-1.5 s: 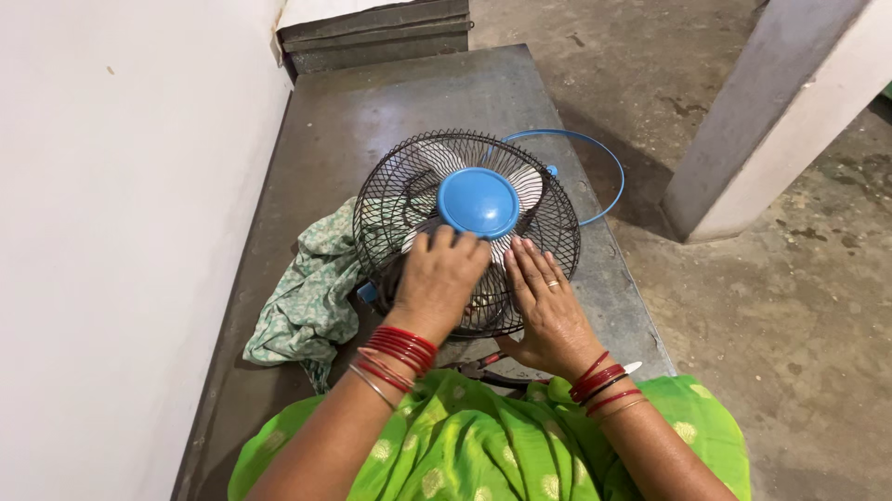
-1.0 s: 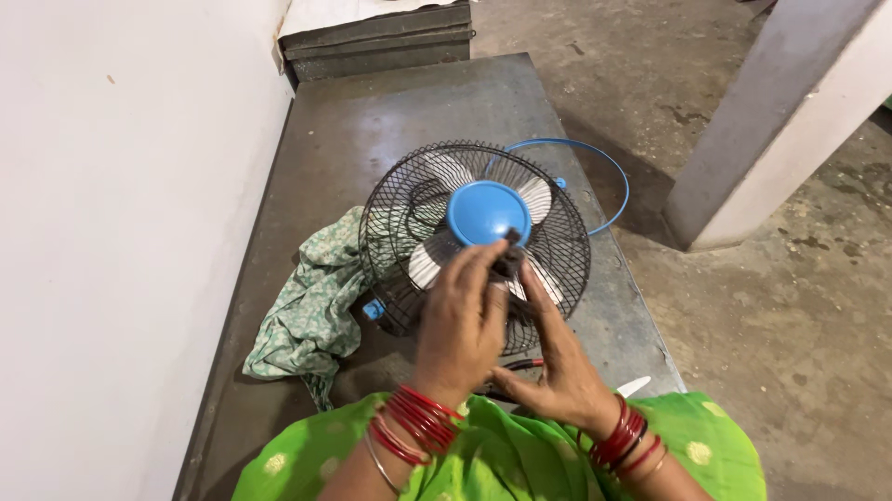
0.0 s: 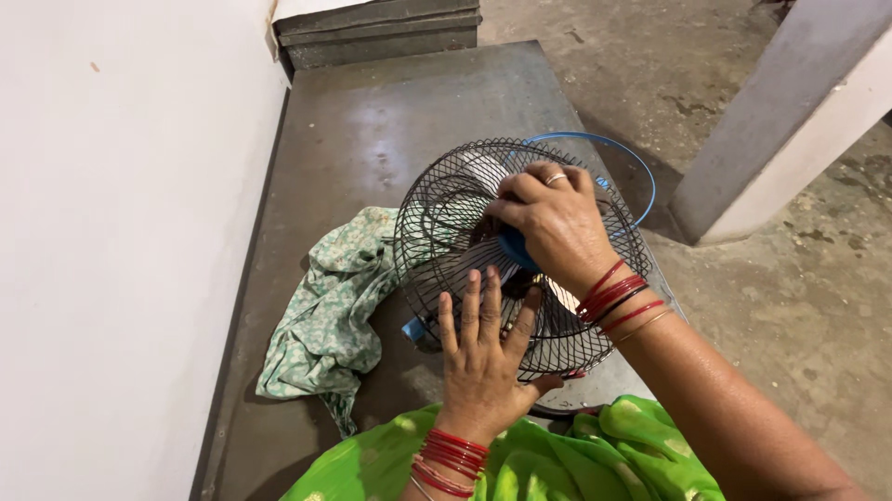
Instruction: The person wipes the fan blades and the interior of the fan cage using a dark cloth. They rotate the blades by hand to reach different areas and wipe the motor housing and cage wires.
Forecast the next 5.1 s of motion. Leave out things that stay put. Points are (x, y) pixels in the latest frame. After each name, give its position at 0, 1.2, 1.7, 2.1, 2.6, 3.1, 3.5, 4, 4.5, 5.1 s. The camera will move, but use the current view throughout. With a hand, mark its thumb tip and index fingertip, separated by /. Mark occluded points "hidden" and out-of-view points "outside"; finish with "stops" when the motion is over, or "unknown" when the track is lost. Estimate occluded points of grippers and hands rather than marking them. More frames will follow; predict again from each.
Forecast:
table fan with white blades: (513, 267) (522, 267) (513, 270) (532, 262) stops
wire fan grille with blue cap: (521, 244) (536, 242) (531, 248) (529, 224) (552, 174) (559, 153) (534, 127) (494, 74) (385, 75) (336, 124)
dark wiping cloth: (507, 212) (554, 271) (615, 312) (681, 320) (590, 313) (614, 263) (559, 209) (423, 135) (318, 140) (270, 195)
left hand: (564, 382)/(534, 286) (507, 363)/(549, 306) (513, 383)/(549, 296) (515, 356)/(535, 249) (522, 283)/(485, 188) (504, 294)/(465, 227) (434, 239)/(428, 198) (391, 199)/(366, 154) (321, 189)/(286, 155) (285, 232)/(266, 216)
right hand: (516, 219)/(491, 208) (585, 302)/(551, 261) (633, 345)/(612, 304) (687, 343)/(711, 302) (600, 339)/(607, 298) (639, 275)/(647, 232) (568, 216)/(589, 184) (417, 173)/(442, 122) (335, 172)/(323, 125) (286, 228)/(261, 181)

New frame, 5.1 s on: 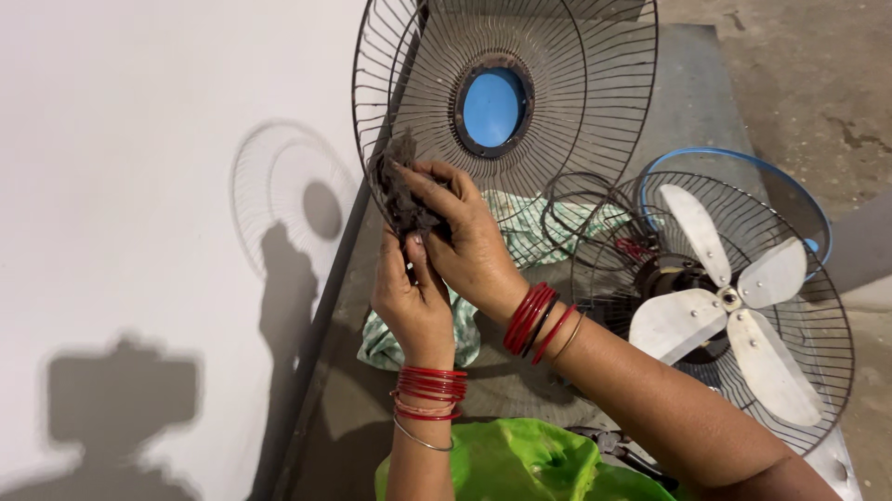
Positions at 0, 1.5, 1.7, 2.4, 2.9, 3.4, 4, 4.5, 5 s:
table fan with white blades: (715, 309) (715, 309) (715, 309) (715, 309) (715, 309) (704, 339) (714, 342) (716, 337) (719, 334)
wire fan grille with blue cap: (502, 106) (467, 164) (466, 174) (490, 238) stops
dark wiping cloth: (404, 188) (465, 223) (532, 212) (466, 238) (543, 245) (570, 265) (570, 276) (613, 327) (608, 297)
left hand: (415, 239)/(395, 213) (406, 269)/(359, 241) (408, 274)/(364, 247) (413, 284)/(404, 271) (512, 304)/(499, 265) (519, 340)/(509, 268) (583, 363)/(547, 275) (594, 342)/(582, 279) (573, 327)/(586, 311)
right hand: (415, 230)/(399, 170) (486, 233)/(465, 215) (517, 244)/(506, 232) (491, 252)/(466, 233) (568, 260)/(537, 239) (588, 301)/(587, 276) (579, 312)/(569, 264) (596, 401)/(581, 341) (648, 471)/(681, 393)

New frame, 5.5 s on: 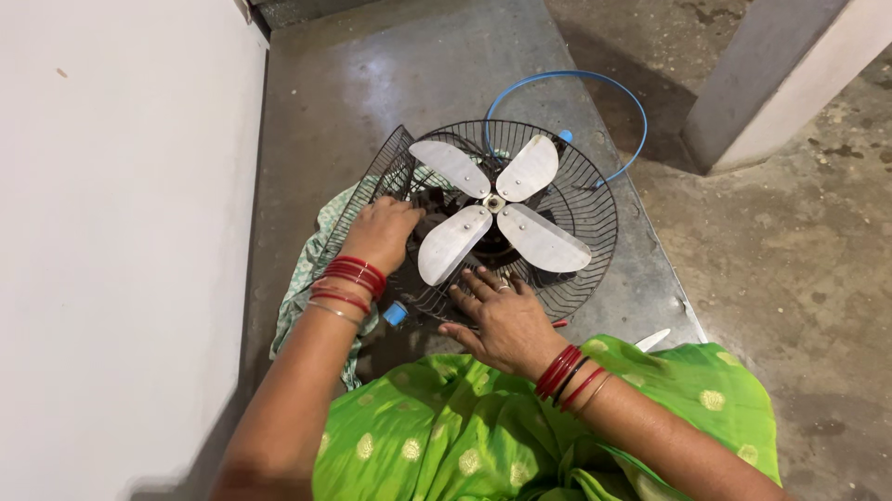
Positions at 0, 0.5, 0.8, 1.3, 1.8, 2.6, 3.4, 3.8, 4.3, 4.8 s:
dark wiping cloth: (429, 220) (419, 289) (427, 294) (431, 297) (486, 292) (511, 254) (478, 248) (478, 254) (469, 263) (481, 270)
left hand: (400, 229)/(419, 215) (393, 297)/(411, 280) (399, 297)/(419, 288) (406, 293)/(411, 278) (452, 270)/(430, 231) (464, 265)/(434, 223) (460, 260)/(440, 226) (461, 260)/(440, 229) (454, 259)/(439, 231) (483, 303)/(480, 257)
right hand: (448, 330)/(458, 286) (443, 330)/(456, 284) (443, 330)/(461, 284) (438, 318)/(447, 281) (538, 297)/(546, 290) (465, 312)/(467, 273) (454, 268)/(465, 226) (453, 276)/(490, 229) (454, 278)/(474, 234) (473, 303)/(483, 249)

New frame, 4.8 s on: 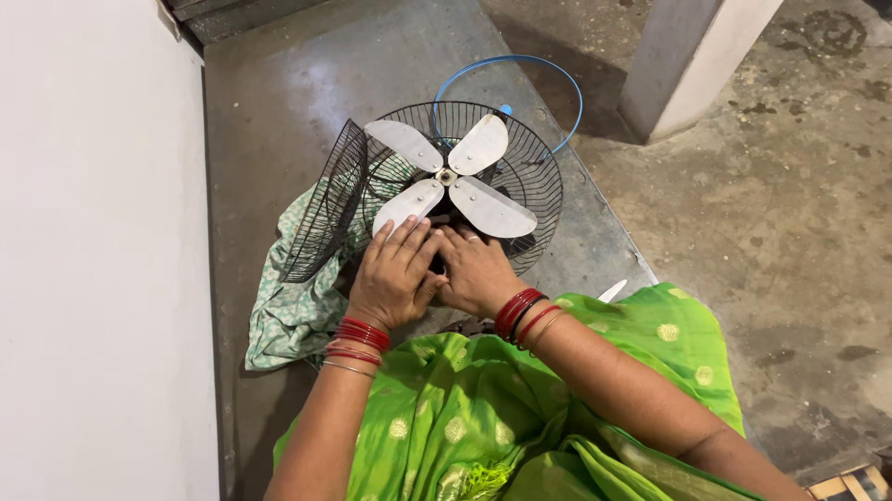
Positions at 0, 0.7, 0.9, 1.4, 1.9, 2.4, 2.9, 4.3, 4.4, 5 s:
table fan with white blades: (450, 192) (455, 191) (455, 191) (455, 194) (442, 230) (423, 239) (393, 238) (396, 231) (399, 230) (391, 236)
wire fan grille with blue cap: (328, 202) (328, 202) (328, 202) (328, 202) (340, 174) (356, 135) (362, 131) stops
dark wiping cloth: (440, 248) (429, 245) (436, 249) (434, 255) (407, 208) (416, 225) (394, 227) (361, 212) (370, 229) (383, 224)
left hand: (443, 273)/(436, 233) (429, 255)/(421, 216) (431, 255)/(419, 219) (433, 301)/(447, 266) (389, 247)/(405, 205) (378, 248)/(409, 200) (377, 227)/(375, 183) (337, 205)/(336, 180) (337, 205)/(336, 180) (354, 205)/(349, 180)
right hand: (436, 278)/(439, 228) (427, 265)/(444, 230) (433, 280)/(451, 254) (482, 299)/(465, 278) (420, 268)/(434, 248) (397, 264)/(415, 255) (393, 244)/(391, 246) (361, 248)/(357, 221) (374, 284)/(367, 264) (381, 259)/(384, 245)

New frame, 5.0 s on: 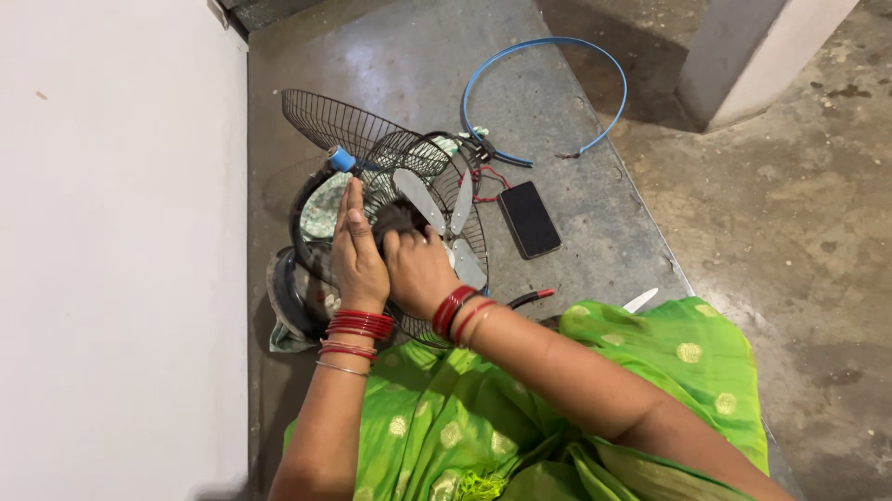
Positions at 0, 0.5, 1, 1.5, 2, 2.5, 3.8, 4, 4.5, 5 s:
table fan with white blades: (397, 239) (405, 243) (401, 243) (386, 248) (372, 255) (394, 257) (397, 251) (380, 244) stops
wire fan grille with blue cap: (360, 131) (360, 131) (409, 121) (370, 114) stops
dark wiping cloth: (396, 223) (383, 258) (373, 253) (374, 257) (385, 254) (384, 243) (435, 177) (403, 161) (435, 170) (426, 168)
left hand: (356, 208)/(356, 178) (333, 242)/(327, 182) (331, 218)/(338, 163) (326, 236)/(315, 181) (371, 259)/(356, 227) (361, 255)/(369, 238) (378, 230)/(376, 206) (347, 214)/(322, 185) (337, 217)/(324, 185) (336, 212)/(325, 183)
right hand: (392, 260)/(395, 244) (397, 333)/(388, 292) (438, 300)/(430, 275) (447, 223)/(437, 207) (429, 224)/(424, 214) (429, 198)/(439, 194) (445, 163)/(446, 155) (410, 154)/(411, 138) (446, 169)/(451, 163) (445, 178)/(436, 168)

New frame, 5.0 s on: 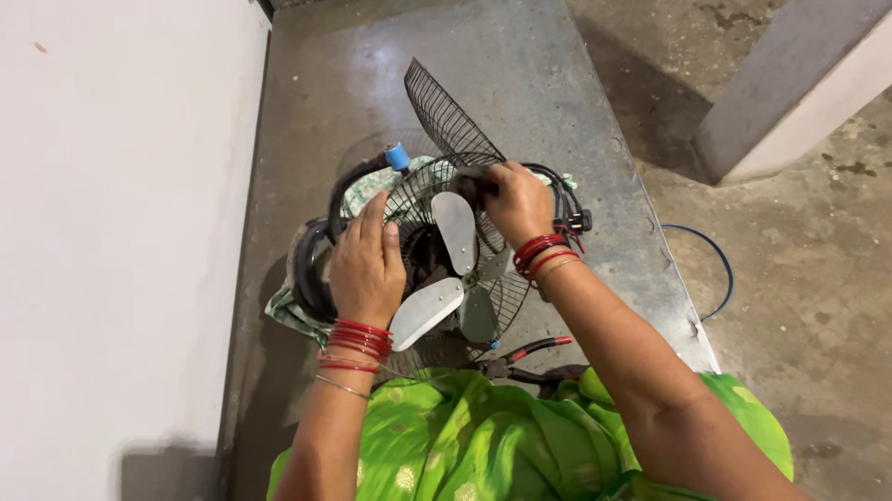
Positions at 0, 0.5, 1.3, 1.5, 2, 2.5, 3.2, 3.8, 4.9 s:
table fan with white blades: (429, 264) (432, 267) (419, 260) (409, 261) (404, 284) (409, 286) (432, 277) (440, 239) (433, 233)
wire fan grille with blue cap: (449, 118) (449, 118) (436, 122) (430, 120) (440, 134) (453, 132) stops
dark wiping cloth: (474, 184) (493, 214) (506, 228) (499, 192) (389, 230) (403, 237) (436, 334) (439, 315) (451, 300)
left hand: (390, 225)/(382, 191) (385, 227)/(379, 193) (368, 220)/(382, 188) (347, 225)/(378, 186) (298, 255)/(344, 184) (322, 271)/(363, 205) (379, 306)/(373, 256) (399, 325)/(394, 315) (433, 329)/(420, 303)
right hand: (492, 197)/(485, 184) (488, 234)/(515, 216) (502, 238)/(499, 223) (506, 177)/(509, 174) (399, 248)/(400, 222) (412, 243)/(415, 231) (413, 384)/(407, 355) (431, 350)/(426, 319) (435, 362)/(432, 323)

